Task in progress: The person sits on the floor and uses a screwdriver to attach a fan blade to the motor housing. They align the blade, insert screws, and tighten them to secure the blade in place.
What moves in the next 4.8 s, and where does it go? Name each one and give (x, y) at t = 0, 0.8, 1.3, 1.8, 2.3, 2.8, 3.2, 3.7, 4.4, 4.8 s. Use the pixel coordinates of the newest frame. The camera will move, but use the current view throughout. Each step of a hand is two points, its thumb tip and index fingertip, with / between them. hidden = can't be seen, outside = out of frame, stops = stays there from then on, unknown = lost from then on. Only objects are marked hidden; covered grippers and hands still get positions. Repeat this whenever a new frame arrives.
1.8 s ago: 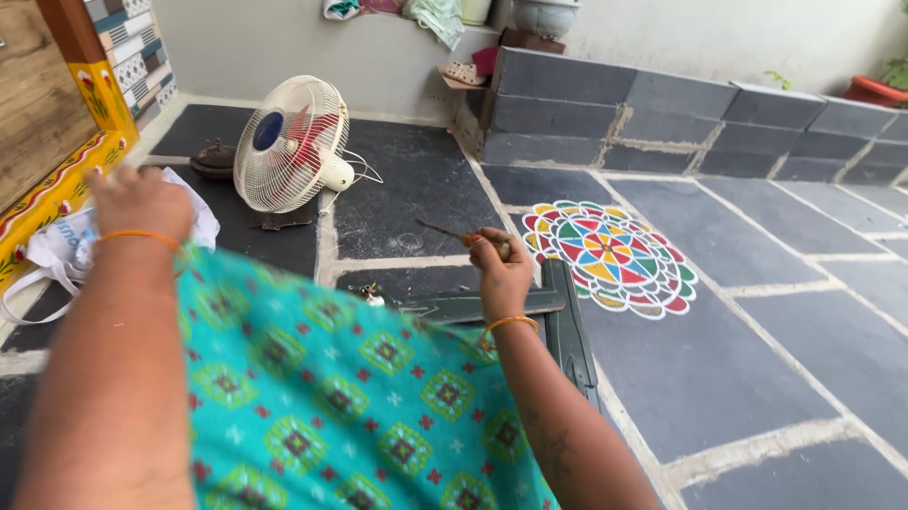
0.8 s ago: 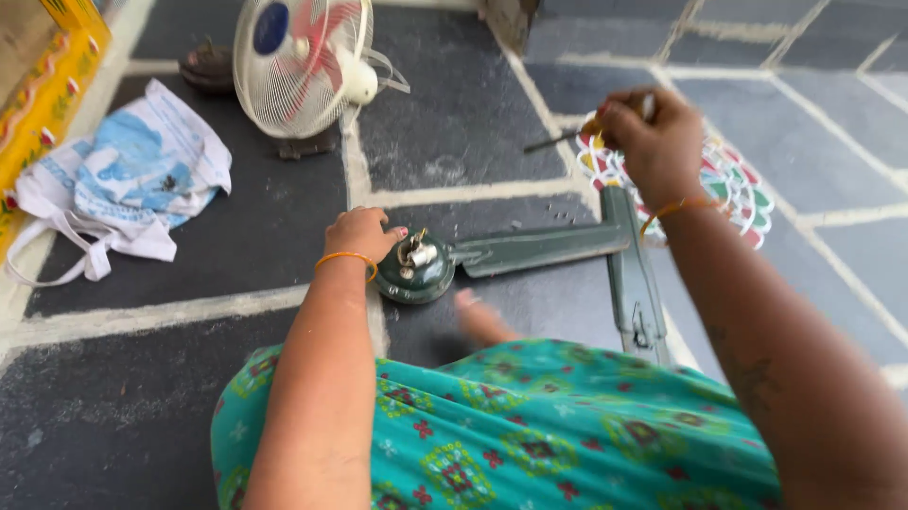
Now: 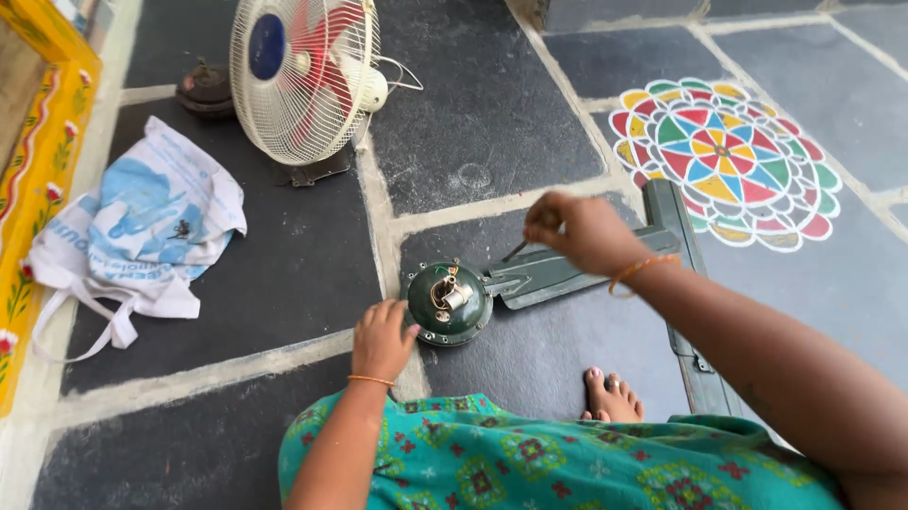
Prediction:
yellow-handled screwdriver: (529, 238) (494, 249) (492, 246) (492, 246) (491, 247) (490, 248) (491, 247) (489, 243) stops
left hand: (417, 325)/(403, 299) (412, 343)/(419, 303) (411, 348)/(419, 309) stops
right hand: (528, 230)/(535, 220) (504, 245)/(503, 235) (500, 237)/(500, 229) (498, 236)/(499, 228) (496, 235)/(498, 228) (494, 238)/(497, 230) (496, 237)/(498, 230) (500, 232)/(493, 219) (501, 225)/(495, 204) (499, 225)/(500, 210)

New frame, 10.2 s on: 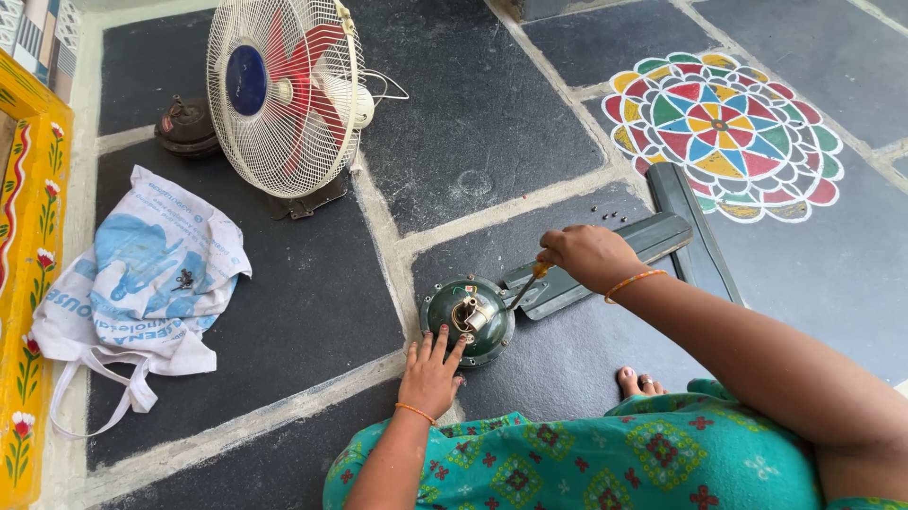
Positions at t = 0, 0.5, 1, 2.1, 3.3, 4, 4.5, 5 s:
yellow-handled screwdriver: (539, 269) (539, 267) (533, 262) (537, 245) (537, 274) (536, 263) (549, 267) (544, 258)
left hand: (461, 378)/(463, 339) (461, 378)/(464, 339) (467, 330)/(450, 298) (493, 325)/(482, 293) (499, 316)/(463, 276) (512, 318)/(476, 281) (508, 326)/(475, 287) (492, 329)/(463, 289)
right hand: (541, 256)/(547, 250) (545, 254)/(534, 241) (535, 255)/(544, 237) (556, 241)/(568, 229) (548, 260)/(556, 256) (538, 241)/(536, 224) (559, 255)/(562, 234) (556, 239)/(566, 227)

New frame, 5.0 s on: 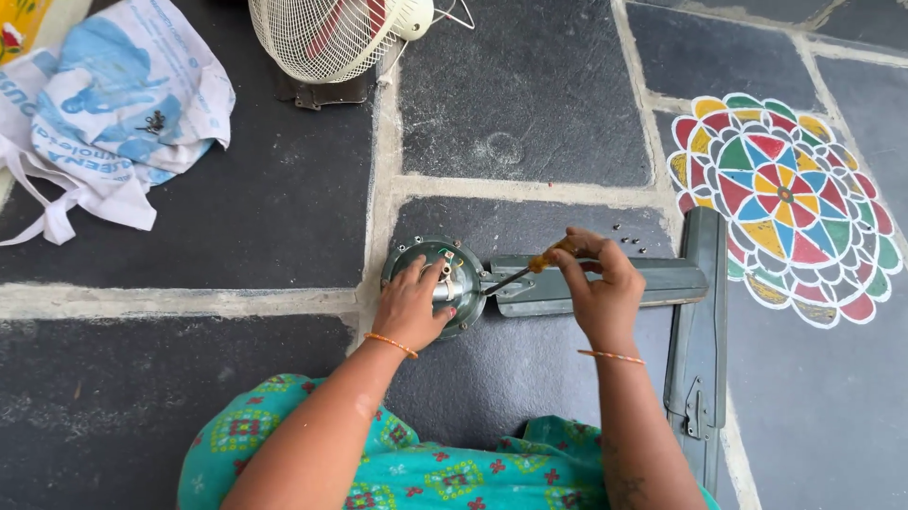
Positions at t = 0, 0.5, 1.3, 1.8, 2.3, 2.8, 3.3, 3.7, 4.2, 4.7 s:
right hand: (558, 251)/(574, 243) (554, 249)/(563, 228) (558, 251)/(565, 230) (551, 252)/(562, 235) (551, 257)/(571, 242) (549, 256)/(561, 233) (543, 250)/(573, 245) (539, 248)/(556, 225) (543, 257)/(553, 226) (540, 257)/(542, 219)

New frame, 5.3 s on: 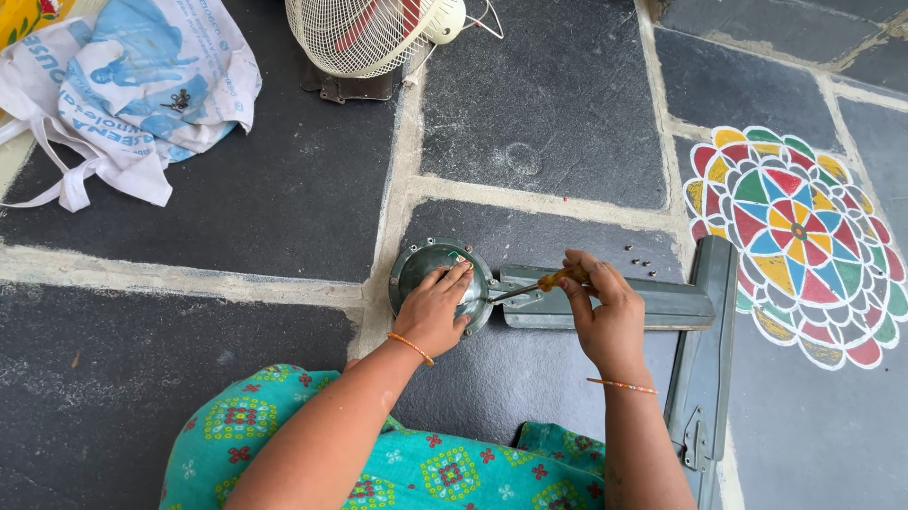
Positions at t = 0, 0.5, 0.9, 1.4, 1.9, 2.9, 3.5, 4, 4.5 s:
yellow-handled screwdriver: (548, 282) (549, 282) (549, 284) (556, 289) (558, 280) (547, 284) (554, 285) (554, 290) (670, 338)
right hand: (564, 278)/(570, 253) (563, 274)/(574, 254) (562, 275)/(576, 256) (568, 272)/(591, 276) (574, 276)/(583, 248) (558, 283)/(568, 264) (570, 282)/(579, 267) (560, 279)/(582, 275) (681, 319)/(701, 330)

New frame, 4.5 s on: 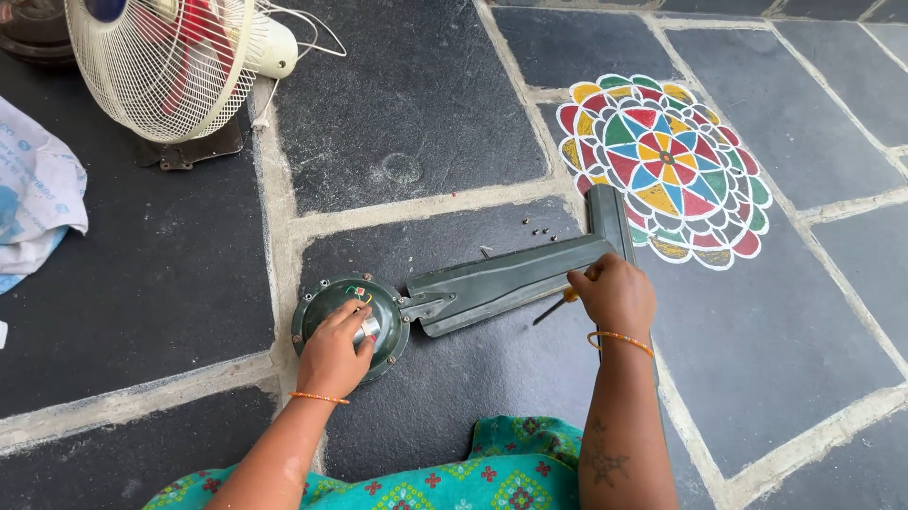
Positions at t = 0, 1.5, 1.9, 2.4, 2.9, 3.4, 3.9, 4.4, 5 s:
yellow-handled screwdriver: (569, 296) (556, 302) (542, 278) (486, 250) (474, 263) (480, 278) (485, 294) (489, 294) (466, 304)
small red piece: hidden (455, 327) (455, 327) (455, 327) (455, 327) (455, 327) (455, 327) (446, 333) (424, 343)
right hand: (572, 277)/(592, 280) (557, 287)/(580, 288) (552, 270)/(574, 271) (499, 259)/(513, 256) (485, 267)/(502, 261) (489, 265)/(507, 252) (487, 277)/(503, 261) (488, 277)/(503, 264) (468, 291)/(482, 274)

